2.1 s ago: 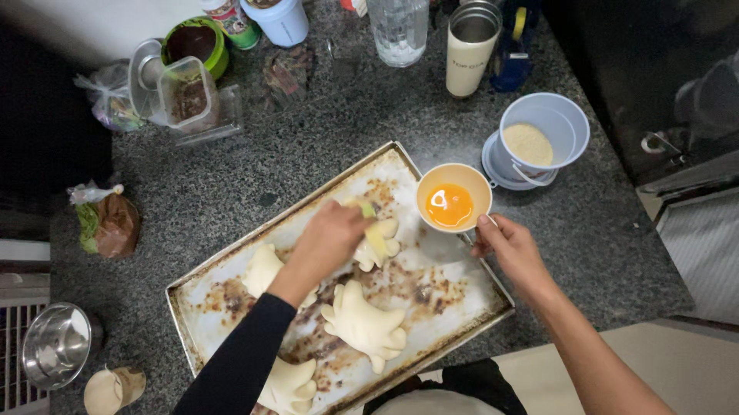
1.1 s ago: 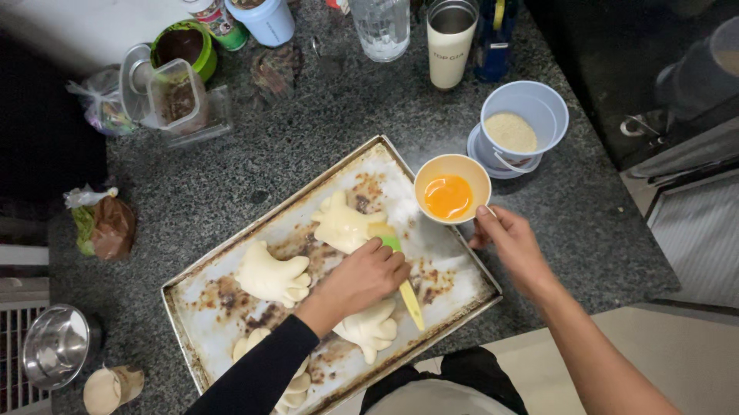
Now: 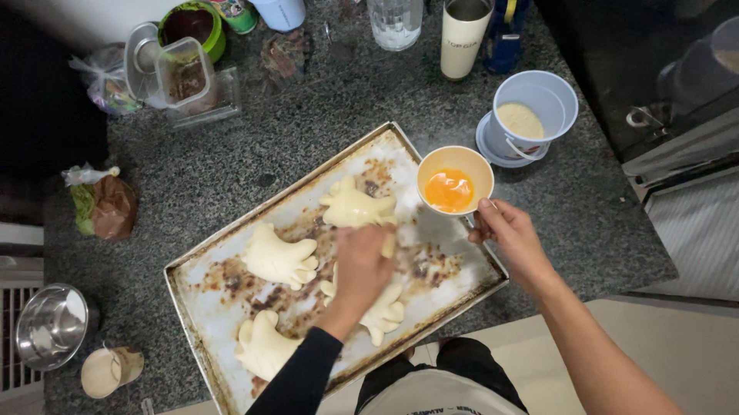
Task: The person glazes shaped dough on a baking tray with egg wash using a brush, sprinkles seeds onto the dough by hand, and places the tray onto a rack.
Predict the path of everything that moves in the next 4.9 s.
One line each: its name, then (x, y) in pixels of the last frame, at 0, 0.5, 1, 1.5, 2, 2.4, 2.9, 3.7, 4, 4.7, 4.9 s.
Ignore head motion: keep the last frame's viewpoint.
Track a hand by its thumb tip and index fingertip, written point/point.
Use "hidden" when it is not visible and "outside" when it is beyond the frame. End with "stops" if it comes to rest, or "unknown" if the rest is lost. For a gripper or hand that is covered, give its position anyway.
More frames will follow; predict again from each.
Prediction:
yellow and green pastry brush: (388, 240) (365, 237) (396, 254) (398, 236) (402, 252) (393, 240) (363, 180) (397, 240) (377, 212) (331, 185) (385, 234)
left hand: (389, 243)/(389, 226) (381, 241)/(380, 231) (389, 260)/(397, 246) (383, 239)/(390, 230) (385, 248)/(400, 238) (377, 229)/(386, 220) (354, 197)/(359, 186) (389, 255)/(397, 233) (381, 208)/(378, 204) (329, 198)/(329, 180) (369, 234)/(379, 214)

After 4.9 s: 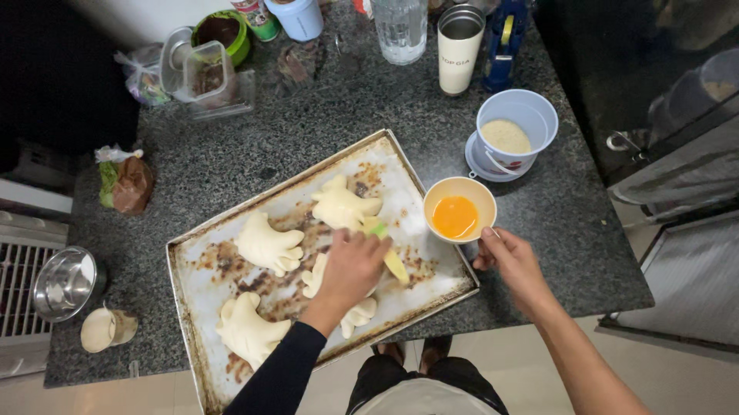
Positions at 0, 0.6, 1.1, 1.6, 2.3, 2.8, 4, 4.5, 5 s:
beige cup of egg wash: (460, 210) (446, 219) (418, 238) (392, 248) (363, 217) (373, 219) (359, 209) (357, 208) (360, 215)
yellow and green pastry brush: (388, 251) (342, 197) (393, 221) (363, 241) (253, 202) (279, 208) (313, 292) (287, 280) (251, 246)
left hand: (372, 251)/(383, 232) (361, 199)/(358, 194) (408, 229)/(400, 231) (374, 244)/(359, 247) (261, 204)/(262, 208) (278, 206)/(277, 218) (301, 302)/(305, 295) (284, 282)/(286, 274) (257, 240)/(254, 240)
right hand: (487, 230)/(480, 251) (478, 239)/(471, 256) (453, 254)/(456, 276) (426, 261)/(431, 277) (391, 240)/(390, 261) (397, 238)/(393, 262) (386, 230)/(384, 250) stops

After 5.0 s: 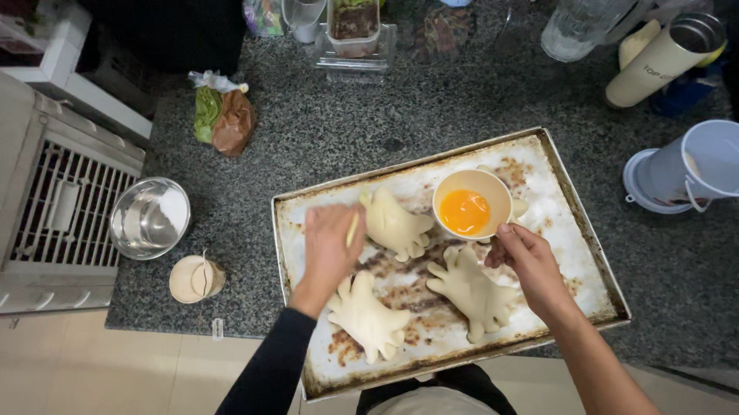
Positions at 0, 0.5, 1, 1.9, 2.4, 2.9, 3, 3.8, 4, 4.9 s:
yellow and green pastry brush: (354, 224) (349, 206) (375, 243) (394, 232) (396, 275) (375, 237) (366, 235) (393, 263) (410, 277) (388, 239)
left hand: (362, 219)/(358, 218) (355, 215)/(357, 208) (365, 239)/(370, 235) (385, 249)/(395, 236) (389, 278)/(387, 273) (392, 238)/(387, 233) (380, 232)/(377, 229) (401, 265)/(402, 253) (405, 276)/(412, 262) (381, 246)/(391, 229)

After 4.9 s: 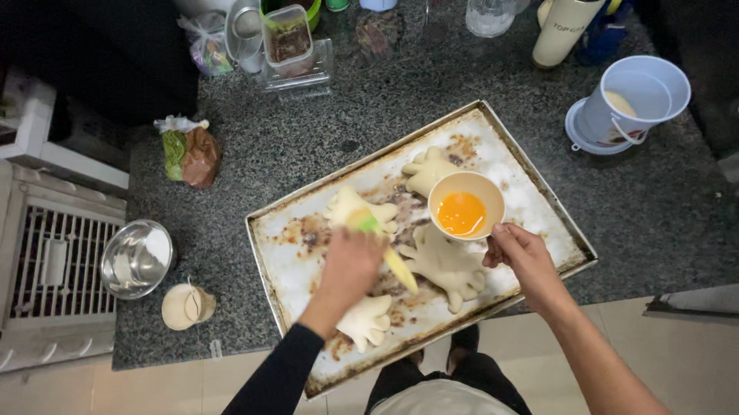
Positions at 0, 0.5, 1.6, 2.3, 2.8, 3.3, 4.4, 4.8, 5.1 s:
beige cup of egg wash: (466, 205) (468, 209) (471, 220) (446, 226) (398, 257) (411, 259) (402, 243) (397, 245) (394, 248)
yellow and green pastry brush: (382, 246) (395, 265) (375, 214) (426, 203) (378, 268) (303, 276) (312, 325) (289, 320) (354, 374)
left hand: (376, 253)/(385, 236) (377, 262)/(391, 247) (382, 222)/(387, 203) (438, 211)/(424, 212) (383, 278)/(375, 248) (314, 277)/(314, 280) (321, 332)/(325, 316) (310, 327)/(309, 320) (341, 364)/(344, 354)
right hand: (499, 227)/(493, 249) (502, 229)/(493, 251) (504, 239)/(500, 261) (481, 243)/(482, 260) (438, 272)/(443, 289) (446, 284)/(442, 302) (433, 266)/(431, 286) (429, 266)/(428, 288) (425, 266)/(424, 288)

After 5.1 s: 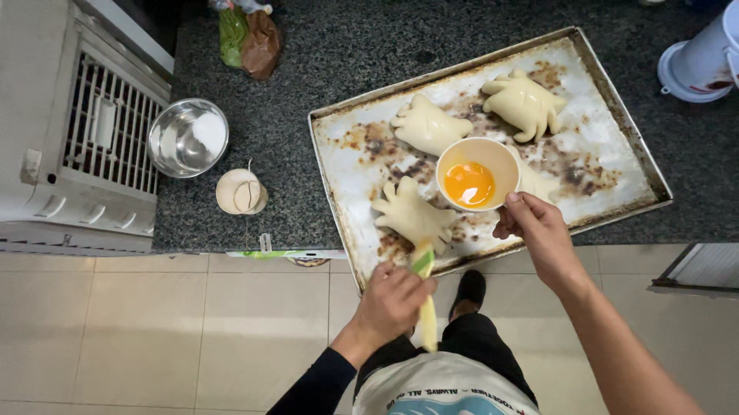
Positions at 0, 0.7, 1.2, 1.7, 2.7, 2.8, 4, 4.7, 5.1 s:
beige cup of egg wash: (478, 174) (479, 176) (481, 182) (476, 185) (479, 188) (479, 186) (479, 190) stops
yellow and green pastry brush: (425, 293) (405, 255) (371, 231) (390, 198) (422, 276) (434, 271) (375, 239) (378, 255) (346, 213)
left hand: (410, 283)/(416, 273) (396, 254)/(398, 244) (370, 234)/(383, 211) (382, 209)/(389, 198) (418, 282)/(417, 276) (420, 275)/(423, 268) (396, 246)/(394, 239) (393, 259)/(395, 252) (368, 220)/(368, 213)
right hand: (513, 195)/(505, 219) (514, 196)/(506, 218) (515, 204)/(506, 225) (510, 207)/(502, 228) (512, 209)/(502, 230) (511, 209)/(502, 230) (511, 212)/(504, 235) (509, 215)/(501, 235) (511, 219)/(502, 238)

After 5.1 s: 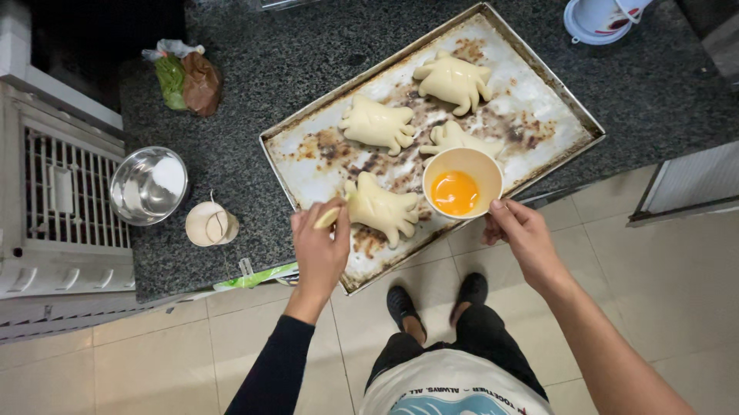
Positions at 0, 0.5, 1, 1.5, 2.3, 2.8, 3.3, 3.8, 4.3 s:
yellow and green pastry brush: (331, 214) (355, 207) (364, 202) (368, 199) (370, 227) (383, 228) (343, 187) (345, 166) (440, 159)
left hand: (354, 219)/(353, 212) (359, 224)/(364, 203) (361, 219)/(368, 202) (362, 203)/(367, 194) (377, 237)/(378, 230) (376, 241)/(383, 220) (337, 200)/(343, 182) (359, 176)/(357, 166) (455, 166)/(447, 166)

